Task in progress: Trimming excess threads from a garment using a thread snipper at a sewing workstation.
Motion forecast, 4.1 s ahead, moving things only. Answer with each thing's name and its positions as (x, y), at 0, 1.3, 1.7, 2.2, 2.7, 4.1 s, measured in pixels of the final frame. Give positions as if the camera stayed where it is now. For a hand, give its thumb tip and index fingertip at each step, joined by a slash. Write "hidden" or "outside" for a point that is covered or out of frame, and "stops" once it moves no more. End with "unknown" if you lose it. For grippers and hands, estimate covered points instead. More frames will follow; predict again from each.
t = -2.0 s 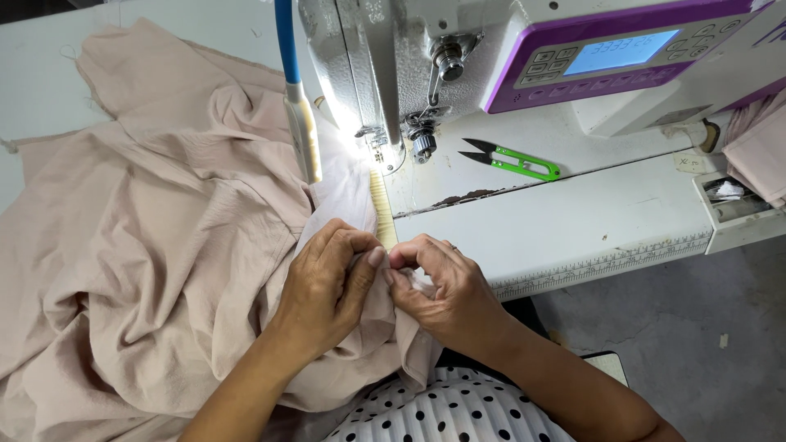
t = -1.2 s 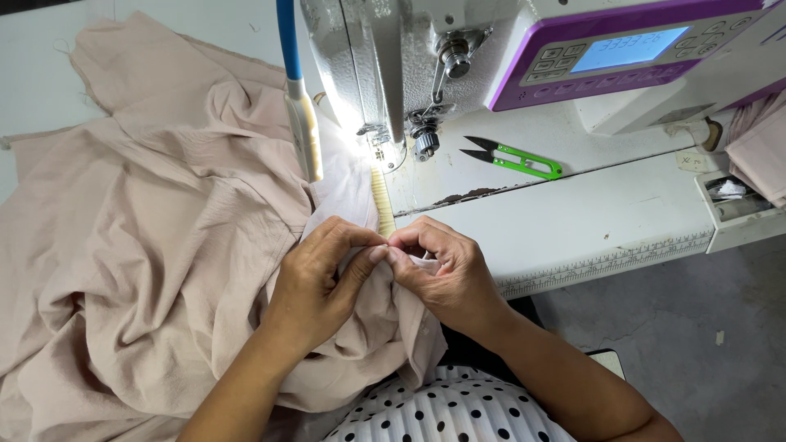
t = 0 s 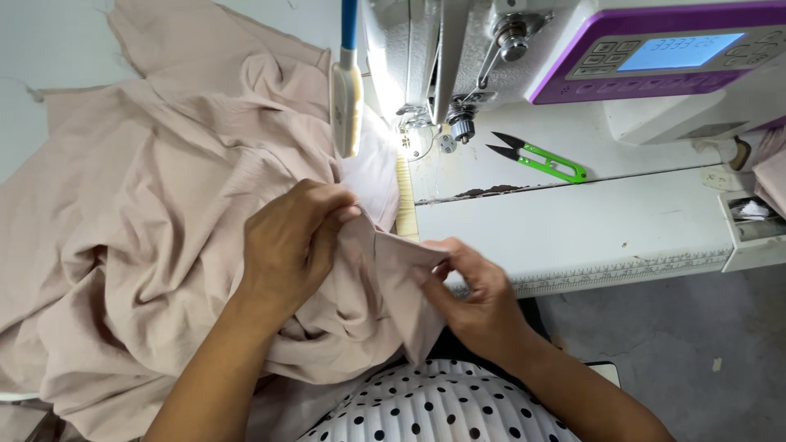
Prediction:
pale pink garment: (215, 215) (145, 287) (144, 283) (153, 287) (157, 273) (170, 230)
left hand: (355, 207)/(359, 203) (333, 323)/(301, 317) (315, 273)/(317, 262) (361, 319)/(332, 298) outside/(174, 418) (281, 142)/(288, 115)
right hand: (421, 276)/(421, 250) (333, 198)/(311, 191) (366, 232)/(385, 198) (340, 248)/(321, 259) (245, 155)/(210, 180) (356, 245)/(358, 192)

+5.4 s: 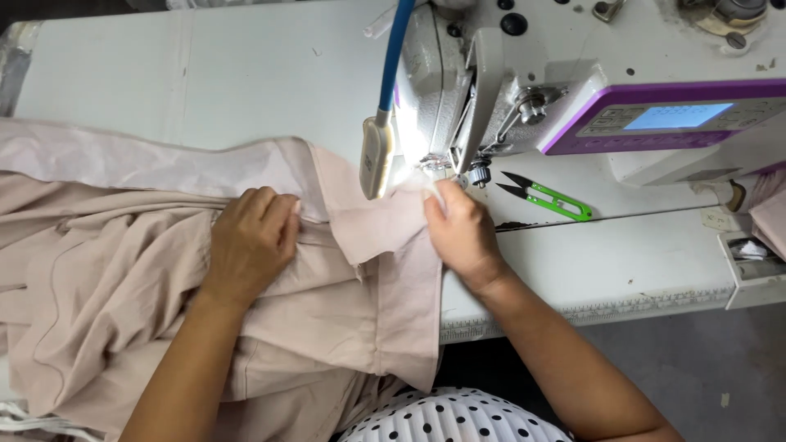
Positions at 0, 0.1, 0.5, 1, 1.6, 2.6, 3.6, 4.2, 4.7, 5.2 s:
pale pink garment: (196, 276) (205, 273) (223, 281) (221, 281) (223, 284) (201, 291) (222, 318) (245, 315) (178, 297) (184, 291)
left hand: (301, 208)/(301, 206) (342, 221)/(353, 205) (380, 249)/(388, 224) (372, 227)/(366, 223) (375, 243)/(377, 227) (329, 269)/(347, 235) (344, 217)/(357, 204) (373, 210)/(374, 201) (370, 236)/(377, 217) (373, 245)/(379, 230)
right hand: (424, 198)/(425, 194) (422, 203)/(428, 200) (434, 219)/(424, 201) (429, 212)/(435, 207) (442, 218)/(441, 217) (444, 218)/(443, 210) (371, 235)/(364, 219) (379, 237)/(385, 244) (385, 228)/(388, 234) (396, 208)/(390, 217)

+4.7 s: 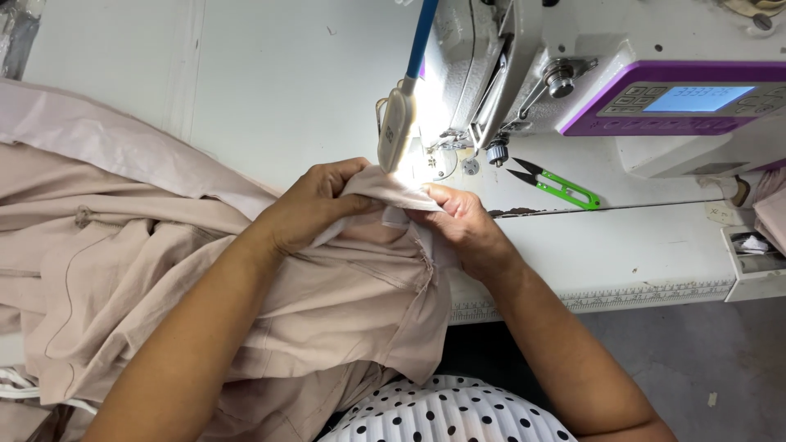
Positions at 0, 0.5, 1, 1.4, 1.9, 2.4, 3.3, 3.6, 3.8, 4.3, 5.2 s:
pale pink garment: (196, 258) (200, 254) (212, 252) (212, 254) (214, 252) (212, 252) (223, 251) (229, 245) (227, 248) (236, 247) (271, 269)
left hand: (386, 207)/(394, 190) (388, 218)/(394, 206) (401, 215)/(395, 213) (405, 217)/(394, 209) (389, 207)/(384, 197) (386, 202)/(384, 193) (379, 192)/(372, 179) (384, 211)/(364, 188) (383, 216)/(372, 188) (390, 209)/(385, 196) (335, 225)/(378, 195)
right hand: (401, 202)/(403, 207) (411, 184)/(404, 193) (408, 185)/(402, 196) (402, 184)/(396, 199) (412, 186)/(409, 203) (417, 180)/(415, 201) (408, 236)/(393, 229) (406, 245)/(386, 234) (414, 254)/(391, 236) (408, 204)/(404, 192) (431, 193)/(433, 199)

